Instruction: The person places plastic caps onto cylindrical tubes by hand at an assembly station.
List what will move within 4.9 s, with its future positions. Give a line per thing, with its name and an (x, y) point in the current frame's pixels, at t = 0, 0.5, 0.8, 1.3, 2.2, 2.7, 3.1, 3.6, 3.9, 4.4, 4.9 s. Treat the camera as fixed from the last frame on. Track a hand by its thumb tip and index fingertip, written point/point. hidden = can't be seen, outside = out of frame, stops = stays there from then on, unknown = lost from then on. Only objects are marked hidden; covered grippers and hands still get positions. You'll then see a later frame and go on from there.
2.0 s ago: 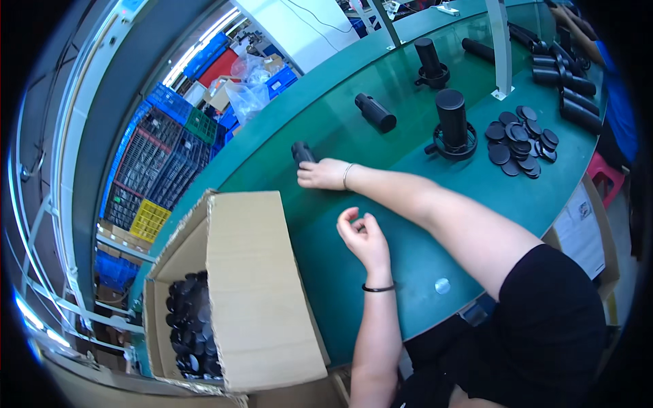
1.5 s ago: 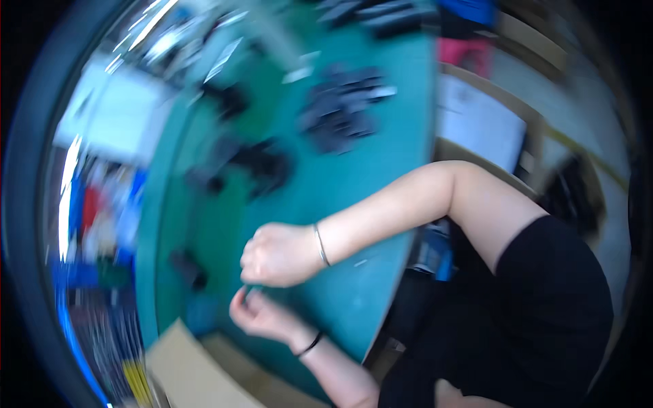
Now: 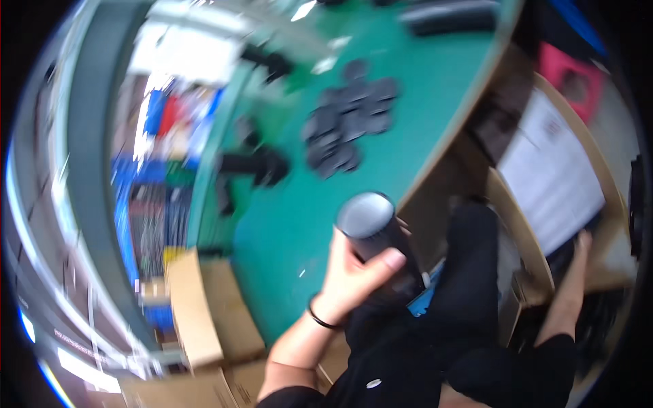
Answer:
black cylindrical tube: (380, 243) (217, 291) stops
black cylindrical tube: hidden hidden (589, 222) (267, 273) (230, 284) (236, 278) (235, 272) (237, 275) (237, 277) (240, 277) (237, 273)
black tube with ring base: (253, 165) (253, 165) (253, 165) (253, 165) (253, 165) (197, 187) (171, 225) stops
round black plastic cap: hidden hidden hidden hidden hidden hidden hidden (315, 153) (271, 175) (243, 225) (237, 234)
left hand: (397, 256)/(378, 217) (212, 280)/(194, 286) (217, 280)/(201, 291) (261, 295)/(234, 281) (245, 280)/(214, 277) (236, 279)/(221, 261) (220, 272)/(218, 255) (225, 270)/(215, 253) (227, 278)/(219, 257) (235, 276)/(226, 257) (229, 273)/(219, 254)
right hand: (576, 219)/(573, 218) (570, 203)/(565, 210) (575, 239)/(574, 232) (313, 294)/(292, 263) (286, 164)/(265, 141) (199, 167)/(190, 153) (209, 158)/(200, 151) (327, 161)/(307, 148) (283, 196)/(272, 173) (235, 221)/(233, 206) (237, 250)/(227, 212)

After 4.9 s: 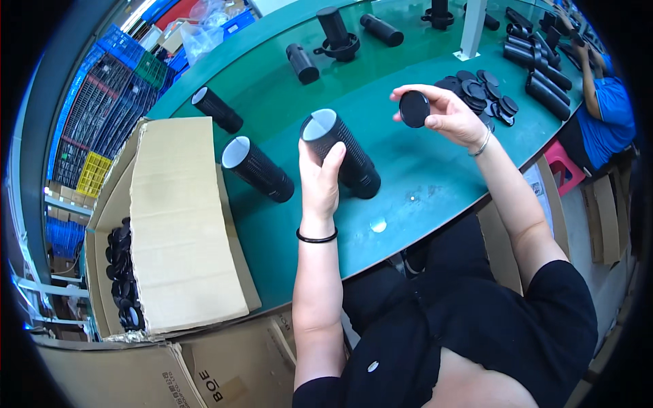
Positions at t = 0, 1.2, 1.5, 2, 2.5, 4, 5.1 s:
black cylindrical tube: (342, 154) (367, 153) (368, 148) (356, 153) (357, 151) (354, 147) (353, 146)
round black plastic cap: (413, 108) (367, 133) (366, 128) (356, 136) (358, 134) stops
left hand: (343, 146)/(321, 121) (392, 153)/(358, 119) (392, 151)/(359, 119) (375, 151)/(351, 121) (378, 157)/(354, 122) (379, 144)/(355, 117) (380, 151)/(355, 119)
right hand: (423, 120)/(397, 85) (385, 153)/(350, 127) (389, 151)/(353, 124) (374, 159)/(344, 129) (378, 156)/(340, 123) (377, 152)/(344, 132) (376, 145)/(345, 125)

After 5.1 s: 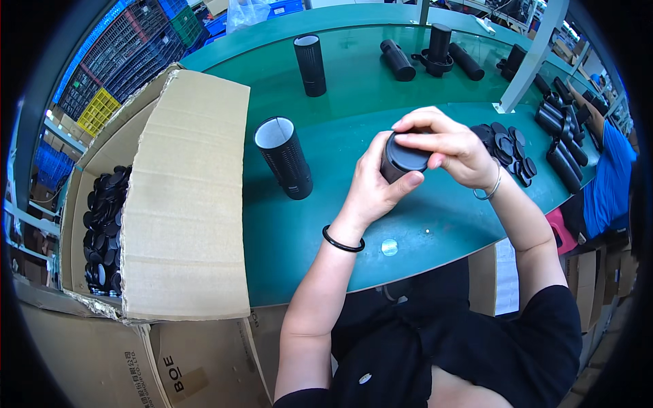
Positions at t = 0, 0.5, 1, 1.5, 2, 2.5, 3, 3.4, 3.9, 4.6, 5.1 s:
black cylindrical tube: (402, 163) (400, 162) (394, 165) (409, 175) (411, 162) (432, 174) (449, 183) (458, 194) (440, 94) (428, 66) (428, 66)
black cylindrical tube: (310, 65) (310, 65) (310, 65) (310, 65) (310, 65) (310, 65) (310, 65) (310, 65) (310, 65) (374, 53) (385, 153)
round black plastic cap: (409, 150) (408, 149) (404, 150) (404, 154) (402, 145) (421, 161) (439, 173) (476, 191) (460, 108) (450, 94) (441, 80)
left hand: (428, 177)/(406, 137) (429, 173)/(407, 135) (423, 169)/(406, 136) (406, 161)/(402, 135) (410, 170)/(383, 134) (430, 181)/(396, 139) (449, 191)/(414, 155) (455, 207)/(439, 166) (423, 174)/(405, 135) (398, 168)/(391, 141) (404, 169)/(358, 128)
right hand: (426, 170)/(401, 140) (422, 174)/(397, 149) (418, 173)/(392, 150) (416, 138)/(393, 127) (401, 127)/(377, 120) (425, 136)/(401, 128) (443, 152)/(422, 158) (474, 183)/(451, 169) (439, 124)/(441, 94) (366, 49)/(369, 19) (401, 157)/(394, 116)

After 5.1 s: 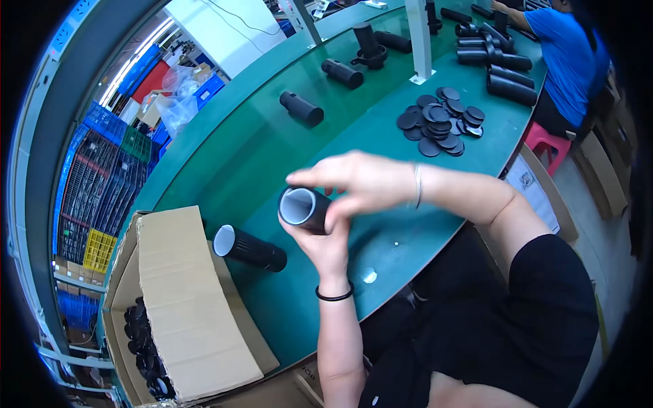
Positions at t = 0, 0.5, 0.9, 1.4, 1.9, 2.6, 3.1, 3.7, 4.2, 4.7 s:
black cylindrical tube: (308, 210) (319, 218) (336, 221) (344, 224) (334, 225) (336, 225) (339, 227) (336, 227) (319, 235) (328, 233)
round black plastic cap: hidden (408, 117) (386, 156) (352, 174) (346, 171) (347, 191) (357, 193) (355, 193) (337, 206) (335, 211)
left hand: (341, 205)/(287, 195) (319, 204)/(297, 188) (358, 216)/(323, 192) (370, 227)/(341, 192) (361, 222)/(337, 188) (374, 210)/(343, 185) (381, 210)/(343, 182) (380, 209)/(342, 182) (356, 220)/(332, 189) (334, 222)/(331, 188)
right hand: (328, 202)/(305, 170) (403, 129)/(388, 114) (405, 138)/(364, 142) (372, 188)/(340, 144) (348, 167)/(324, 173) (359, 214)/(326, 195) (374, 215)/(338, 196) (368, 218)/(339, 200) (349, 220)/(323, 204) (323, 197)/(309, 205)

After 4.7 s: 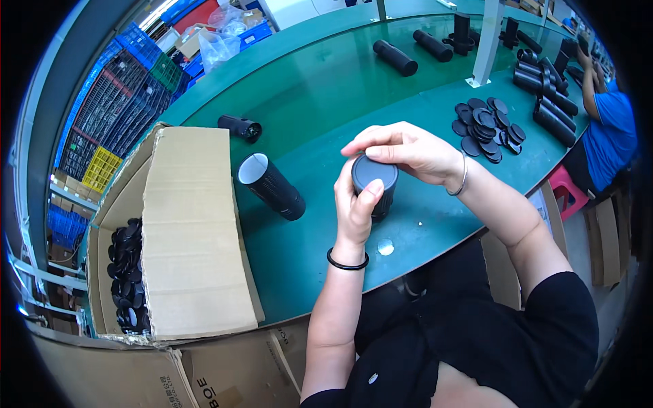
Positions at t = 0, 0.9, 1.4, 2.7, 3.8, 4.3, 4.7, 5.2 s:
black cylindrical tube: (377, 187) (387, 182) (416, 192) (422, 159) (375, 63) stops
black cylindrical tube: (240, 129) (240, 129) (240, 129) (240, 129) (280, 103) (368, 174) (380, 173) (381, 176)
round black plastic cap: (374, 172) (382, 157) (442, 177) (416, 145) (384, 74) stops
round black plastic cap: hidden hidden hidden hidden hidden hidden (458, 110) (445, 106)
left hand: (378, 181)/(377, 150) (376, 162)/(377, 149) (434, 198)/(420, 158) (429, 172)/(401, 130) (344, 159)/(328, 148) (391, 171)/(347, 138) (403, 181)/(371, 145) (403, 187)/(383, 145)
right hand: (373, 153)/(354, 158) (382, 142)/(365, 141) (442, 168)/(403, 150) (426, 166)/(409, 129) (288, 118)/(297, 105) (418, 166)/(412, 148) (456, 118)/(458, 104) (448, 103)/(451, 99)

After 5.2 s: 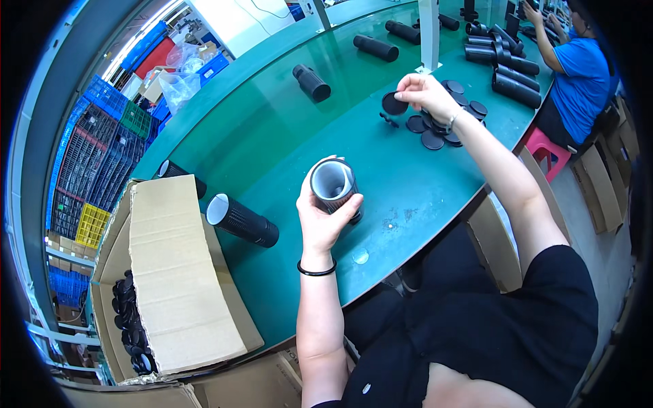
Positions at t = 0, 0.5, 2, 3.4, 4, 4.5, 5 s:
black cylindrical tube: (337, 191) (338, 196) (337, 195) (327, 198) (319, 198) (332, 202) (331, 203)
round black plastic cap: (395, 103) (358, 154) (353, 168) (346, 171) (336, 181) (357, 189) (358, 183)
left hand: (360, 196)/(333, 160) (364, 205)/(340, 165) (379, 190)/(348, 156) (378, 189)/(344, 156) (344, 194)/(336, 162) (383, 215)/(356, 167) (389, 212)/(357, 166)
right hand: (396, 99)/(399, 94) (363, 145)/(364, 139) (375, 184)/(339, 171) (366, 191)/(331, 173) (356, 202)/(323, 164) (387, 209)/(333, 179) (391, 207)/(344, 174)

